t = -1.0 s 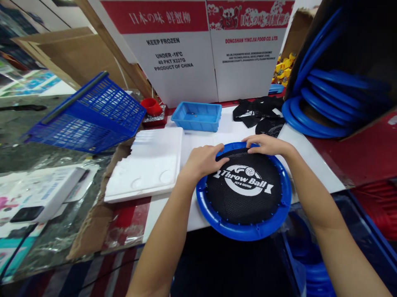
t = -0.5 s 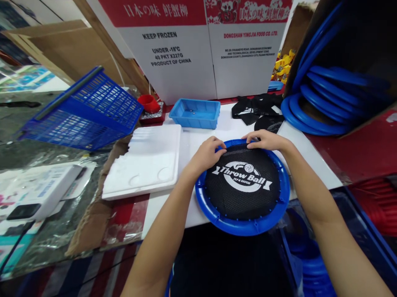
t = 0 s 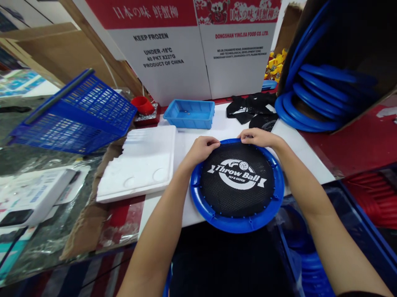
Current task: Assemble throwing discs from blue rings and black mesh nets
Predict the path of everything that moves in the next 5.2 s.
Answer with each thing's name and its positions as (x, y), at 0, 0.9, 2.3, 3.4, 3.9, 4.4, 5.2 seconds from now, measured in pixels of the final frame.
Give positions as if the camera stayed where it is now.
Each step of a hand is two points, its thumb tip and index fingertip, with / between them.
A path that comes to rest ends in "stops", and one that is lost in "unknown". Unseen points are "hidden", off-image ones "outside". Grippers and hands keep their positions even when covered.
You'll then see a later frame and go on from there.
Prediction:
left hand: (220, 144)/(221, 147) (219, 146)/(221, 145) (224, 145)/(225, 145) (223, 147)/(225, 145) (222, 147)/(224, 147) (239, 163)/(241, 151) (239, 159)/(239, 146)
right hand: (242, 142)/(243, 143) (241, 141)/(239, 144) (231, 143)/(232, 146) (232, 145)/(233, 147) (232, 146)/(231, 147) (286, 119)/(296, 108) (330, 83)/(332, 78)

